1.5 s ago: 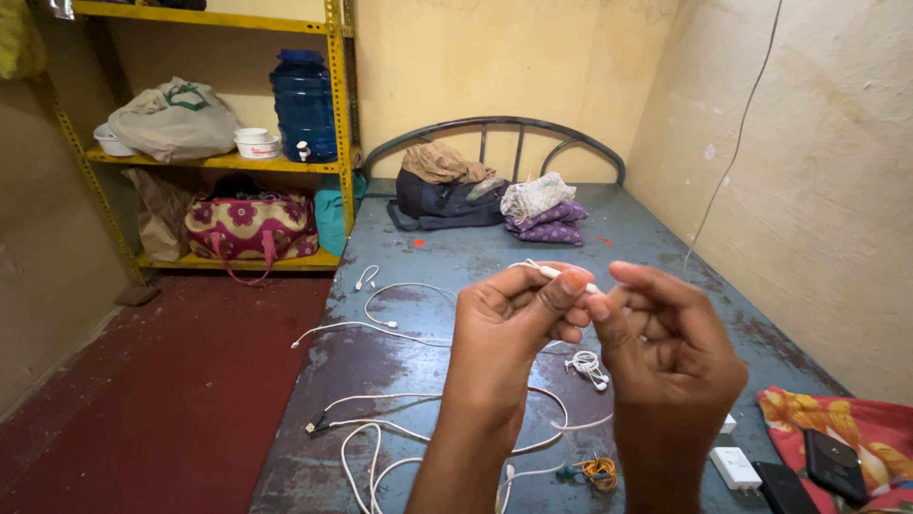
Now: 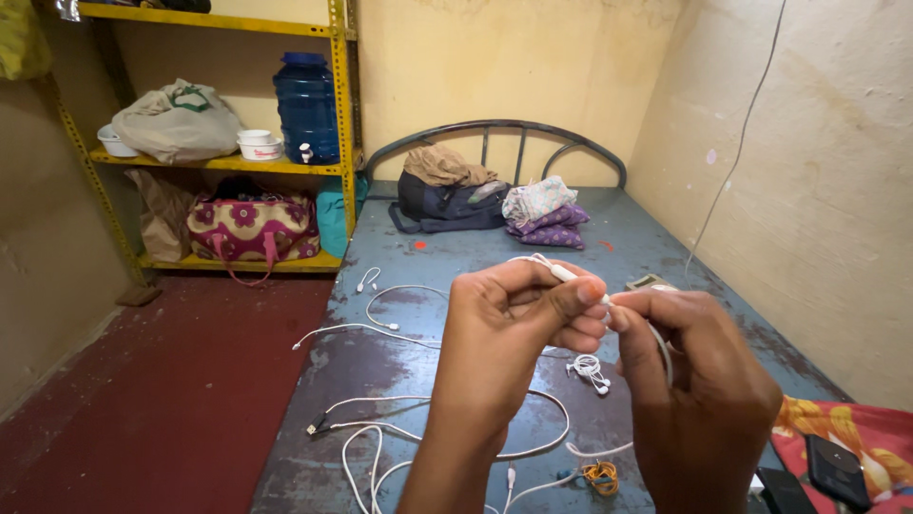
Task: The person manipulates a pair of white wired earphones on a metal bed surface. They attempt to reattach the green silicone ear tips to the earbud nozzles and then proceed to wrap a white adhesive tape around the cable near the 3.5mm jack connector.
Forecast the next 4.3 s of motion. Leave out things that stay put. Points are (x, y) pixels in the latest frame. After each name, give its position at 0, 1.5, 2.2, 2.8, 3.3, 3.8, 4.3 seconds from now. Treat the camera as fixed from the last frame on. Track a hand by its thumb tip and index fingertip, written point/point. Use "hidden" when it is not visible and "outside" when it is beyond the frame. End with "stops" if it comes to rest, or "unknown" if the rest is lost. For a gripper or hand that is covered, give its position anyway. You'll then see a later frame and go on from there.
thin translucent white wrapping strip: (662, 351) (604, 418) (600, 420) (597, 430) (598, 441) (607, 433) (603, 429)
left hand: (591, 283)/(596, 288) (591, 274)/(603, 286) (604, 280)/(614, 285) stops
right hand: (619, 308)/(634, 304) (640, 322)/(654, 302) (637, 305)/(654, 301) (642, 306)/(641, 298) (644, 307)/(638, 301) (645, 315)/(658, 300) (643, 308)/(662, 299)

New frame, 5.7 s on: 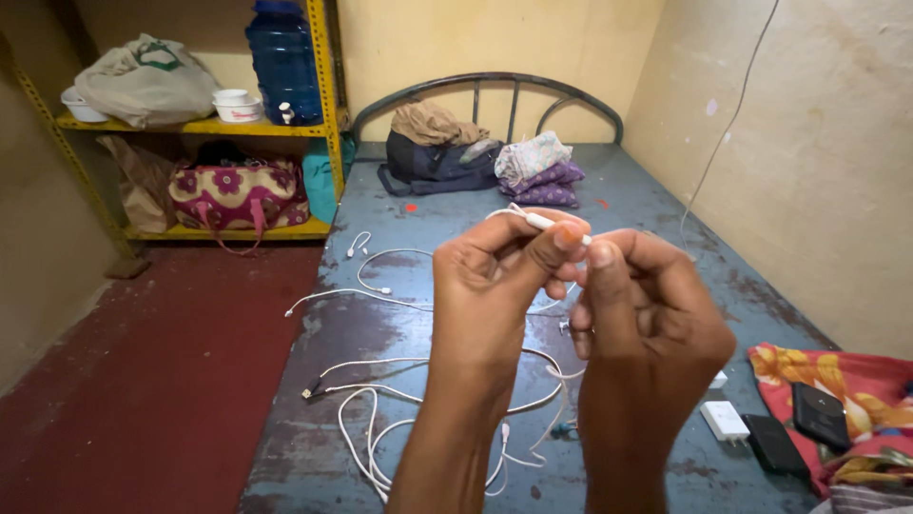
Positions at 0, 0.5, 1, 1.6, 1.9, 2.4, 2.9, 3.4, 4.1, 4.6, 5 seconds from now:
white wired earphones: (541, 221) (544, 224) (542, 232) (541, 234) (543, 236) (547, 240) (518, 236) (521, 233) (524, 230) (528, 232) (533, 232)
thin translucent white wrapping strip: (565, 380) (560, 382) (553, 375) (540, 376) (534, 379) (536, 382) (542, 350) (553, 350) (573, 370) (599, 302) (552, 420)
left hand: (571, 227)/(580, 230) (574, 235)/(580, 233) (570, 241)/(573, 243) (566, 246)/(571, 253) (570, 244)/(574, 256) (569, 252)/(577, 260) (542, 238)/(545, 252) (546, 235)/(548, 249) (552, 236)/(553, 249) (562, 237)/(553, 261) (562, 236)/(563, 257)
right hand: (606, 249)/(597, 250) (603, 247)/(589, 252) (593, 254)/(583, 261) (590, 257)/(570, 273) (594, 255)/(571, 274) (598, 253)/(571, 285) (568, 278)/(570, 238) (567, 273)/(574, 253) (572, 270)/(598, 250) (569, 274)/(601, 275) (578, 273)/(610, 268)

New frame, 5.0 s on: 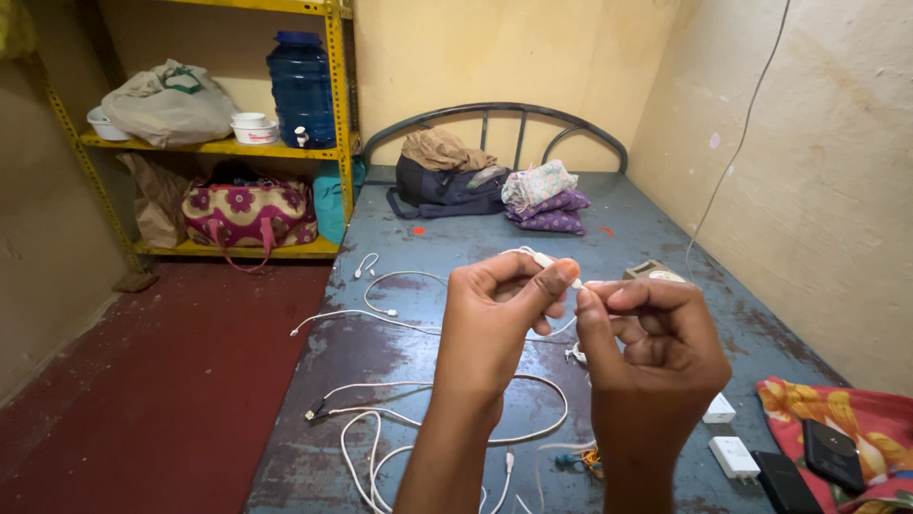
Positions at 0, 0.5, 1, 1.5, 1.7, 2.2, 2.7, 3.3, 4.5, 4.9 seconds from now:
thin translucent white wrapping strip: (562, 445) (573, 376) (583, 374) (574, 435) (569, 441) (577, 379) (578, 356) (586, 359) (564, 356) (573, 372)
left hand: (574, 265)/(574, 284) (566, 264)/(570, 279) (565, 267)/(568, 290) (561, 271)/(554, 299) (557, 269)/(551, 298) (556, 267)/(563, 281) (550, 265)/(566, 278) (558, 271)/(568, 285) (551, 255)/(562, 273) (557, 258)/(569, 272)
right hand: (588, 301)/(620, 297) (593, 294)/(624, 294) (585, 304)/(624, 305) (575, 305)/(603, 319) (574, 301)/(598, 320) (585, 298)/(610, 312) (594, 297)/(613, 309) (591, 300)/(619, 309) (572, 300)/(589, 269) (590, 291)/(598, 280)

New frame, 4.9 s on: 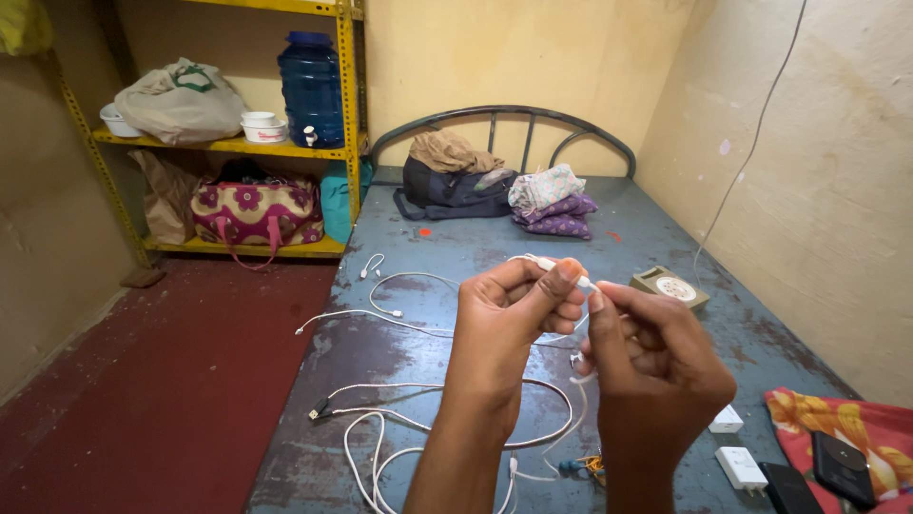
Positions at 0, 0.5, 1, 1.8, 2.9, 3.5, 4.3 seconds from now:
white wired earphones: (548, 264) (553, 267) (554, 267) (559, 267) (563, 272) (565, 272) (555, 265)
thin translucent white wrapping strip: (582, 381) (626, 347) (626, 351) (642, 352) (569, 421) (542, 436) (588, 435)
left hand: (568, 266)/(580, 280) (575, 269)/(584, 284) (579, 268)/(586, 279) (585, 270)/(590, 294) (588, 272)/(591, 299) (593, 273)/(589, 295) (583, 266)/(579, 294)
right hand: (601, 299)/(609, 289) (601, 297)/(613, 290) (606, 295)/(611, 294) (611, 294)/(620, 296) (622, 297)/(605, 309) (623, 294)/(595, 326) (600, 307)/(617, 288)

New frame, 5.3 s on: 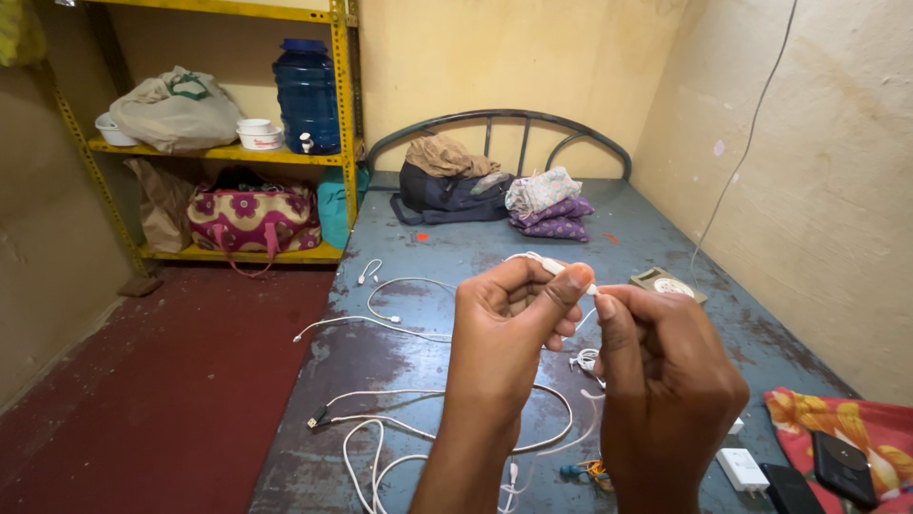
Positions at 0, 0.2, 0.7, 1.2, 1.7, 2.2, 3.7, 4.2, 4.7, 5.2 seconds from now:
white wired earphones: (555, 267) (553, 267) (557, 269) (551, 272) (543, 268) (544, 265) (540, 260) (537, 259) (552, 267) (555, 272)
thin translucent white wrapping strip: (591, 400) (582, 405) (566, 438) (559, 435) (587, 415) (630, 351) (605, 304) (578, 438) (576, 425) (603, 290)
left hand: (585, 270)/(582, 292) (585, 270)/(581, 292) (584, 272)/(586, 293) (577, 271)/(574, 303) (569, 266)/(564, 302) (570, 263)/(562, 301) (568, 256)/(555, 296) (563, 254)/(556, 294) (580, 264)/(583, 302) (577, 269)/(586, 307)
right hand: (609, 298)/(611, 298) (608, 297)/(609, 299) (610, 295)/(600, 305) (606, 292)/(579, 306) (599, 312)/(612, 284) (594, 305)/(607, 293) (592, 309)/(606, 280) (595, 293)/(610, 283) (620, 293)/(619, 289) (622, 298)/(616, 293)

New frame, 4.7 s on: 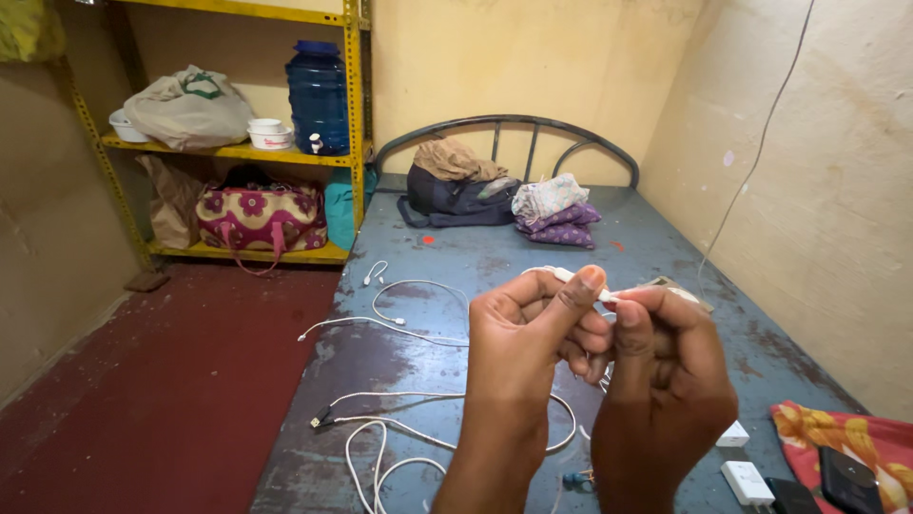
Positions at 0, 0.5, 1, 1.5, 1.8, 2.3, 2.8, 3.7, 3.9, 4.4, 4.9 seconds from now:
white wired earphones: (564, 274) (566, 279) (571, 282) (570, 283) (572, 285) (564, 283) (573, 277) (571, 271) (572, 271) (578, 274) (582, 276)
thin translucent white wrapping strip: (585, 433) (614, 298) (652, 346) (658, 355) (664, 348) (654, 332) (582, 408) (587, 405) (592, 412) (593, 419) (591, 423)
left hand: (592, 272)/(594, 309) (589, 277)/(597, 315) (594, 281)/(604, 311) (596, 282)/(603, 316) (600, 283)/(602, 318) (590, 278)/(593, 313) (605, 277)/(606, 310) (600, 271)/(599, 308) (603, 271)/(603, 307) (610, 280)/(605, 310) (613, 283)/(612, 304)
right hand: (631, 302)/(630, 298) (632, 306)/(627, 302) (641, 303)/(633, 303) (641, 303)/(633, 309) (640, 302)/(636, 305) (633, 299)/(617, 311) (652, 304)/(627, 315) (625, 312)/(645, 300) (629, 316)/(646, 308) (644, 313)/(645, 309) (649, 313)/(647, 309)

